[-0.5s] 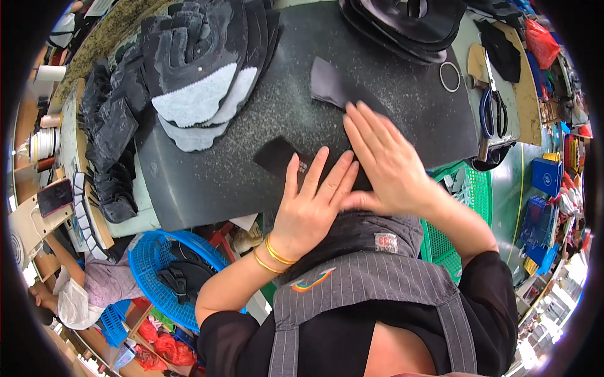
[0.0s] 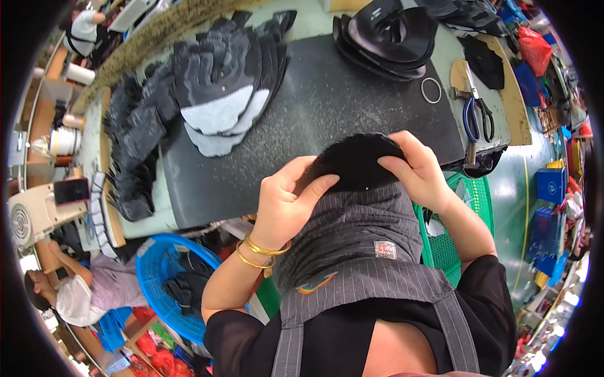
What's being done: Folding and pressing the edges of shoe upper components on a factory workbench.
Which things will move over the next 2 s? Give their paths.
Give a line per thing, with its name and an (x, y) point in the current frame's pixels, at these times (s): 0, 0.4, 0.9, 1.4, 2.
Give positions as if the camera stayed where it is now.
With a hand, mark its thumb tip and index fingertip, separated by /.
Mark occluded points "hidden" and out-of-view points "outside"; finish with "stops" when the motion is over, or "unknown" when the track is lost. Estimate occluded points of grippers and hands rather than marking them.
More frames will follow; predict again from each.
black curved shoe upper piece: (357, 160) (406, 11) (349, 62) (320, 96) (252, 64)
left hand: (326, 176)/(327, 162) (251, 93)/(253, 83) (345, 70)/(323, 45) (275, 98)/(278, 84) (258, 79)/(236, 74)
right hand: (376, 160)/(374, 151) (426, 58)/(415, 32) (372, 42)/(371, 37) (363, 83)/(355, 68) (269, 86)/(272, 59)

